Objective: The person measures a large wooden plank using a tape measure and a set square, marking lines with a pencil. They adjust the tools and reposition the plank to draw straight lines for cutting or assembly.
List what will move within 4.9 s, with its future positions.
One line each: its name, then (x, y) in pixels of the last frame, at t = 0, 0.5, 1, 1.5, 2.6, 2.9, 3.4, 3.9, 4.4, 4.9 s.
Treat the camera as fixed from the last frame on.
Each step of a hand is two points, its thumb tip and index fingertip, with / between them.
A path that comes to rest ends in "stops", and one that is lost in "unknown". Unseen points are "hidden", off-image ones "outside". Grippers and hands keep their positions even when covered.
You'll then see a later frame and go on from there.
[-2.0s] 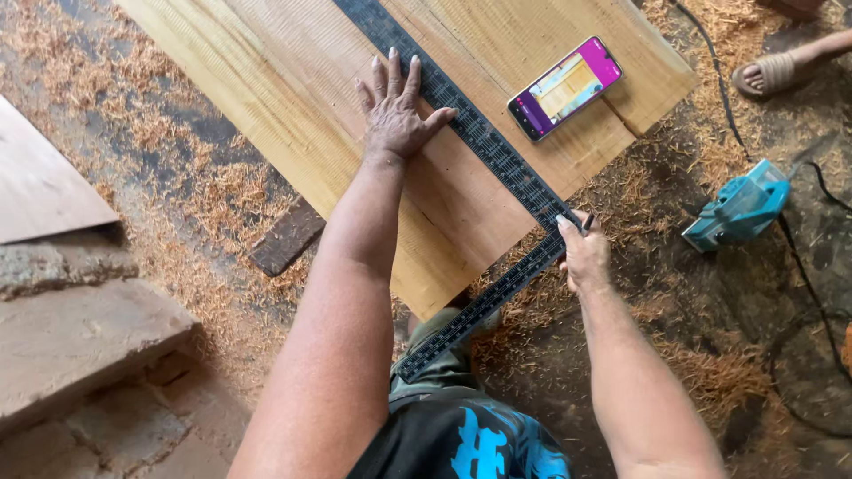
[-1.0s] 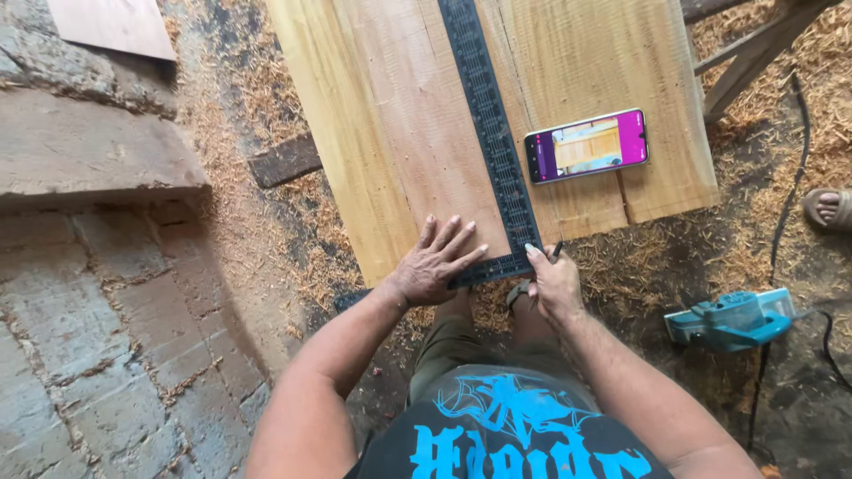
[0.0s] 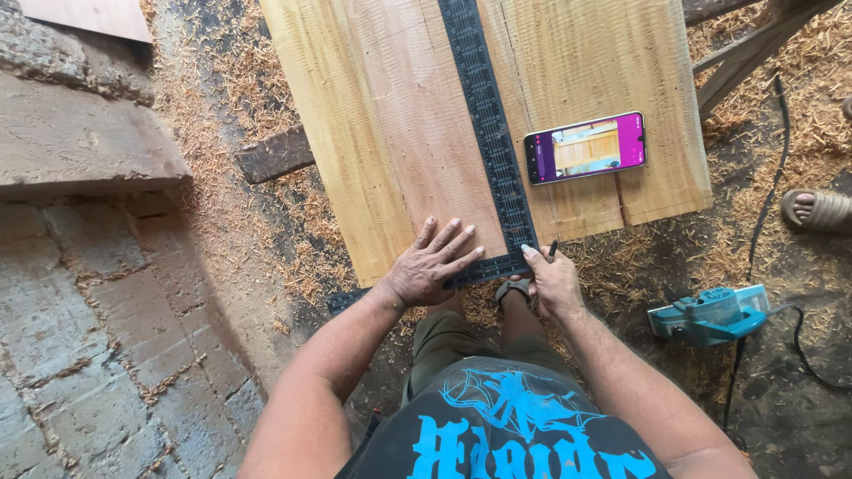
black metal framing square: (497, 150) (497, 152) (501, 152) (508, 172) (505, 166) (505, 168) (509, 163) (504, 171) (500, 158) (503, 163)
black and silver pen: (552, 249) (552, 251) (583, 256) (551, 261) (552, 260) (555, 266) (555, 262) (558, 262) (551, 258) (554, 266)
left hand: (453, 289)/(483, 250) (452, 288)/(482, 250) (456, 289)/(483, 252) (454, 292)/(485, 253) (451, 287)/(464, 244) (455, 293)/(466, 250) (448, 290)/(462, 248) (446, 289)/(452, 247) (422, 288)/(443, 253) (454, 245)/(445, 191)
right hand: (528, 248)/(523, 252) (529, 248)/(524, 254) (562, 259)/(564, 266) (527, 260)/(523, 267) (529, 258)/(527, 266) stops

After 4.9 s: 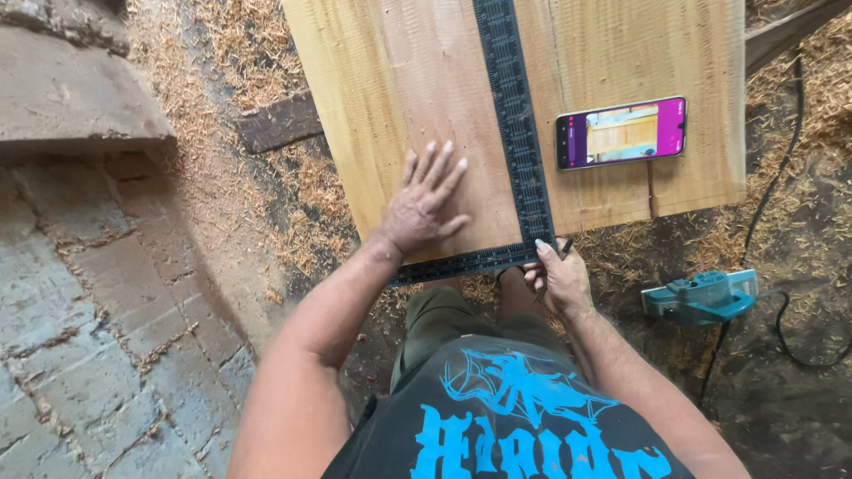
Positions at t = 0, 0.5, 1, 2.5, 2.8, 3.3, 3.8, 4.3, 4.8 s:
black metal framing square: (519, 138) (543, 157) (539, 156) (522, 131) (526, 131) (528, 134) (528, 132) (531, 140) (533, 142)
black and silver pen: (566, 249) (582, 248) (578, 243) (570, 235) (609, 240) (617, 156) (670, 69) outside (570, 17)
smartphone with purple screen: (620, 133) (620, 133) (620, 133) (620, 133) (620, 133) (622, 133) (659, 65) (670, 64) (670, 64)
left hand: (467, 225)/(460, 168) (376, 285)/(375, 287) (385, 275)/(389, 266) (379, 267)/(384, 261) (381, 269)/(385, 263) (383, 272)/(388, 264) (383, 275)/(387, 267) (385, 279)/(391, 270) (386, 281)/(392, 272)
right hand: (543, 244)/(540, 249) (556, 244)/(552, 245) (553, 239)/(553, 243) (545, 233)/(541, 239) (593, 238)/(585, 248) (615, 174)/(622, 111) (653, 101)/(691, 9) outside/(564, 6) (555, 27)/(547, 24)

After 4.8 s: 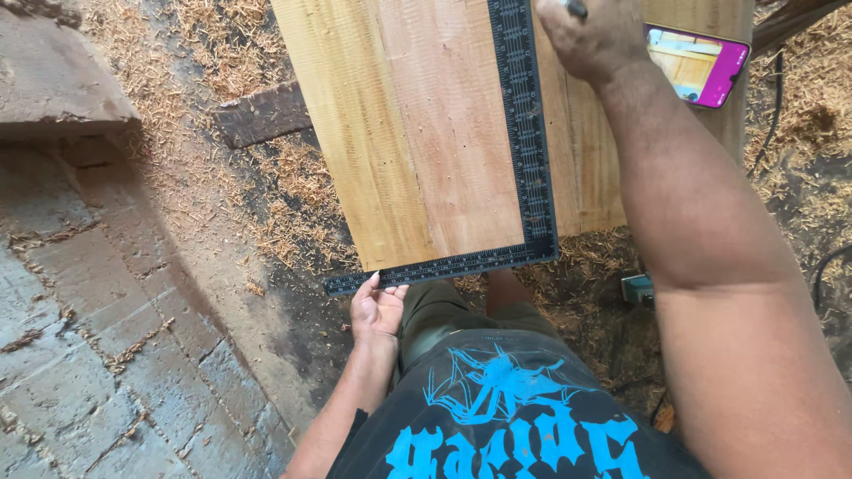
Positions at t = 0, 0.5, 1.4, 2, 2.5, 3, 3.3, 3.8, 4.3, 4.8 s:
black metal framing square: (526, 132) (524, 134) (526, 134) (524, 126) (528, 129) (526, 131) (522, 112) (515, 96) (505, 132) (505, 135)
black and silver pen: (572, 5) (589, 258) (613, 251) (631, 245) (614, 226) (598, 207) (588, 196) (624, 252) (575, 254) (579, 253)
left hand: (376, 274)/(381, 264) (373, 268)/(378, 260) (375, 275)/(381, 267) (374, 269)/(382, 258) (378, 272)/(382, 266) (376, 271)/(382, 263) (374, 252)/(381, 245) (370, 232)/(378, 223) (360, 253)/(367, 242) (361, 258)/(368, 246)
right hand: (557, 16)/(548, 12) (576, 256)/(569, 231) unknown

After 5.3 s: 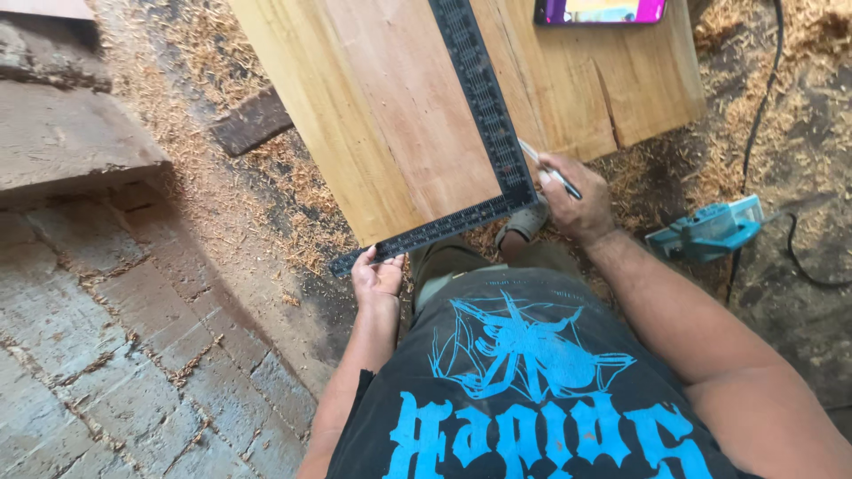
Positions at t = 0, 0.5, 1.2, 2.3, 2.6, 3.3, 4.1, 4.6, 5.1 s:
black metal framing square: (486, 101) (488, 90) (498, 92) (439, 104) (446, 80) (455, 61) (425, 83) stops
black and silver pen: (550, 169) (510, 49) (521, 7) (502, 195) (512, 166) (662, 135) (646, 9) (647, 45) (677, 58)
smartphone with purple screen: (600, 4) (600, 4) (600, 4) (600, 4) (600, 4) (600, 4) outside outside outside
left hand: (371, 247)/(379, 238) (380, 251)/(387, 244) (385, 247)/(390, 241) (335, 272)/(339, 267) (346, 248)/(358, 246) (428, 220)/(433, 191) (399, 222)/(399, 212) (410, 223)/(400, 213) (409, 220)/(399, 211)
right hand: (550, 175)/(542, 161) (508, 54)/(504, 39) (511, 12)/(503, 20) (481, 203)/(485, 212) (490, 178)/(494, 186) (631, 137)/(633, 133) (610, 65)/outside (596, 84)/(662, 7) (617, 82)/(690, 25)

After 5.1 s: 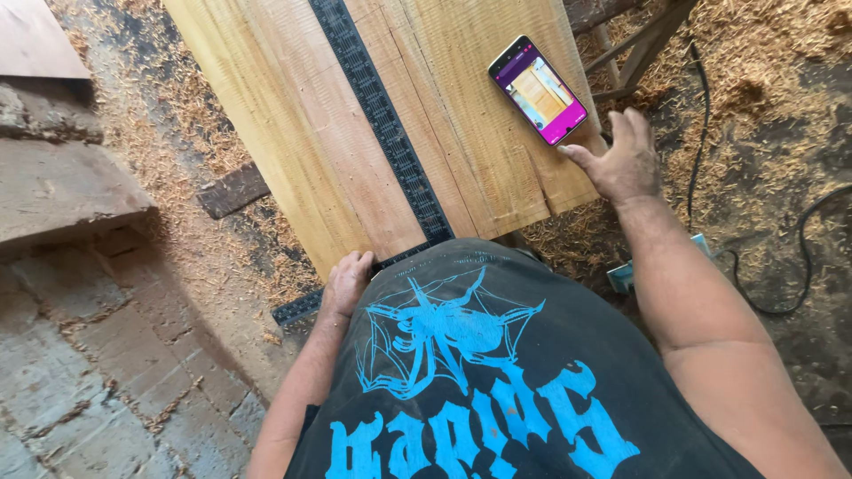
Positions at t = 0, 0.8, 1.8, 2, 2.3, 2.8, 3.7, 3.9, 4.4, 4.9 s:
black metal framing square: (398, 149) (396, 145) (400, 144) (414, 117) (510, 17) outside (455, 27) (461, 23) (430, 47) (450, 41)
black and silver pen: (604, 138) (595, 162) (603, 161) (578, 201) (666, 119) outside (619, 30) (628, 26) (597, 43) (621, 40)
smartphone with purple screen: (538, 90) (538, 90) (538, 90) (538, 90) (538, 90) (538, 90) (546, 100) (542, 121) (531, 127) (531, 127)
left hand: (380, 273)/(371, 264) (377, 278)/(370, 260) (386, 277)/(378, 254) (410, 262)/(401, 236) (510, 178)/(492, 140) (425, 155)/(407, 120) (566, 114)/(565, 70) (550, 131)/(550, 89) (359, 106)/(328, 75) (372, 96)/(346, 65)
right hand: (555, 157)/(614, 111) (562, 169)/(608, 124) (570, 166)/(620, 123) (553, 195)/(569, 192) (504, 132)/(512, 145) outside (593, 25)/(608, 49) (602, 15)/(617, 48) (571, 30)/(588, 59) (592, 27)/(607, 58)

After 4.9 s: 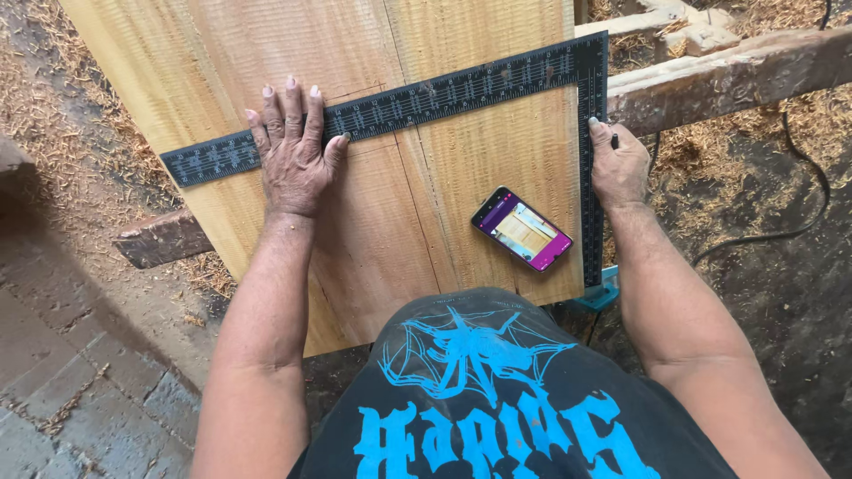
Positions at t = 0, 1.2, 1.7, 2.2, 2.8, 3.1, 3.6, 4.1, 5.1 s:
black metal framing square: (446, 96) (457, 99) (459, 97) (462, 102) (455, 104) (455, 104) (436, 110) (446, 104) (451, 99)
black and silver pen: (614, 141) (619, 171) (622, 167) (628, 174) (650, 183) (545, 91) (451, 85) (675, 7) (754, 41)
left hand: (348, 138)/(318, 91) (354, 145)/(323, 100) (356, 139)/(323, 95) (359, 145)/(336, 108) (357, 155)/(344, 125) (356, 154)/(344, 124) (354, 151)/(343, 122) stops
right hand: (592, 122)/(596, 149) (599, 154)/(592, 170) (602, 150)/(591, 162) (607, 156)/(597, 177) (634, 167)/(634, 188) (559, 93)/(548, 88) (447, 87)/(443, 79) (652, 7)/(648, 10) (722, 46)/(709, 51)

